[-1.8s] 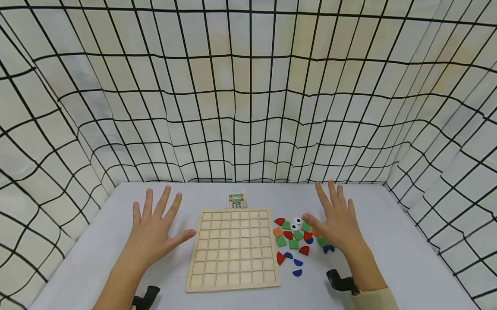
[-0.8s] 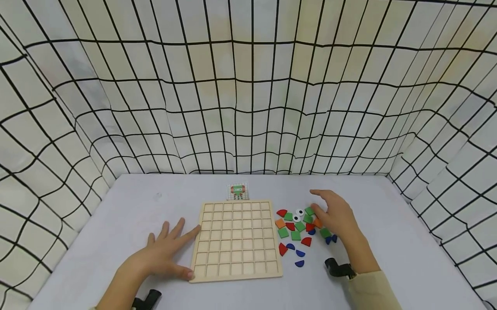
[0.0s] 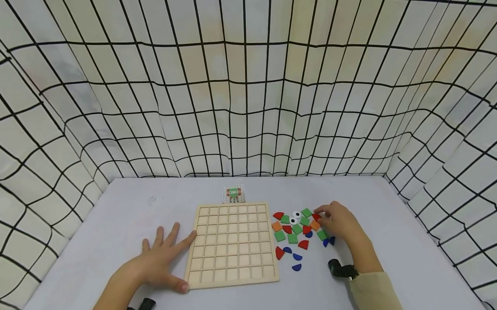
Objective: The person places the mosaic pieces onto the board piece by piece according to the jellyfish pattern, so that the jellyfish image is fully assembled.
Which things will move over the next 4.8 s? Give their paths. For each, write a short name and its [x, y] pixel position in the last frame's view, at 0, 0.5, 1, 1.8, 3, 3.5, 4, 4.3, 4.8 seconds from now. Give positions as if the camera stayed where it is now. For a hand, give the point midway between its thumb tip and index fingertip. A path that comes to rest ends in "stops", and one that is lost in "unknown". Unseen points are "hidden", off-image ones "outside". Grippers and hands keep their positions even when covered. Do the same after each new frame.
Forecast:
red quarter-circle tile: [317, 217] [318, 214] [301, 200] [264, 195] [251, 218] stops
right hand: [306, 216] [307, 216] [290, 198] [254, 194] [241, 217] [242, 218] [241, 220] [247, 211] [278, 198]

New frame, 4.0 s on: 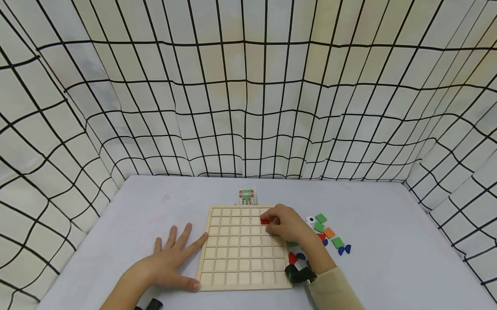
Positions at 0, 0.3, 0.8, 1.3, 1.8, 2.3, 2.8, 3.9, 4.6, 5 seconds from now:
green square tile: [321, 219] [321, 219] [321, 219] [321, 219] [321, 219] [319, 218] [320, 219] [292, 207] [268, 211] [260, 214]
right hand: [254, 222] [260, 213] [292, 201] [306, 209] [307, 218] [309, 218] [309, 219] [283, 203] [260, 210] [251, 212]

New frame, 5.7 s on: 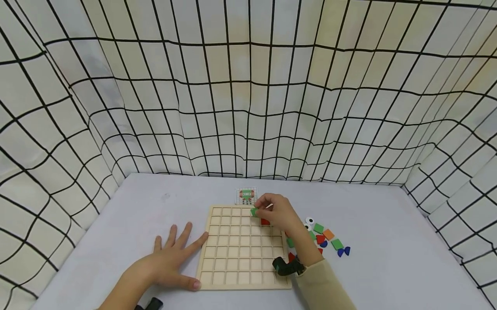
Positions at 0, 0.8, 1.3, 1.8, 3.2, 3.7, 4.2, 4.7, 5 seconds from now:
green square tile: [318, 228] [318, 228] [318, 228] hidden [319, 230] [318, 226] [316, 218] [298, 204] [291, 199]
right hand: [246, 210] [247, 219] [247, 214] [263, 201] [305, 222] [304, 224] [303, 219] [287, 201] [282, 192]

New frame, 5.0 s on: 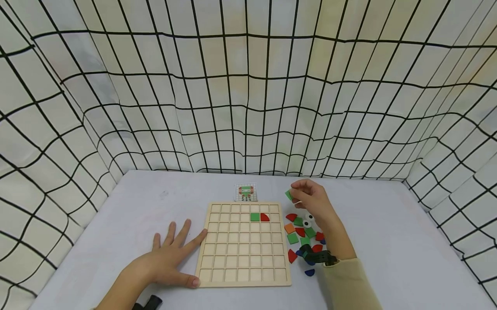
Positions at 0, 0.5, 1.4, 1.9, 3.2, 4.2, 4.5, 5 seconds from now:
green square tile: [290, 195] [276, 198] [263, 204] [259, 189] [245, 216] stops
right hand: [281, 189] [267, 192] [254, 201] [250, 187] [234, 212] [238, 207] [260, 203] [288, 203]

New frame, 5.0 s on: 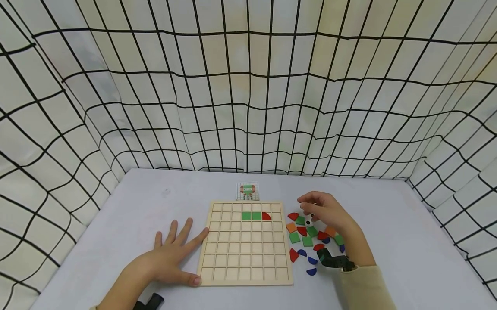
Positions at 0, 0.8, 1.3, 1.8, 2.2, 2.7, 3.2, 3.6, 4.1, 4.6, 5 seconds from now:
green square tile: [300, 220] [300, 220] [300, 220] [300, 219] [299, 217] [287, 213] [276, 212] [267, 213] [248, 207] [237, 212] [235, 214]
right hand: [289, 202] [288, 219] [289, 220] [291, 218] [289, 214] [277, 211] [268, 210] [258, 208] [241, 203] [228, 208] [227, 211]

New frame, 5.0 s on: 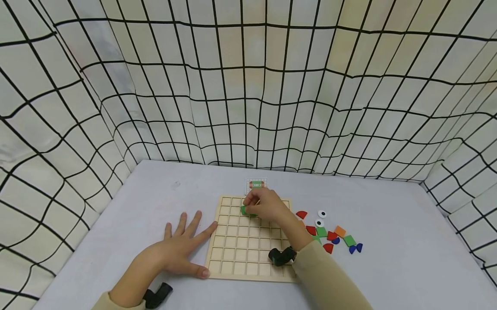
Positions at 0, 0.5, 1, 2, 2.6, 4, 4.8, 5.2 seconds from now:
red quarter-circle tile: [302, 215] [302, 215] [302, 215] [302, 215] [299, 213] [295, 205] [291, 202] [276, 200]
right hand: [236, 207] [236, 207] [248, 200] [294, 200] [287, 210] [284, 201] [280, 197] [265, 196]

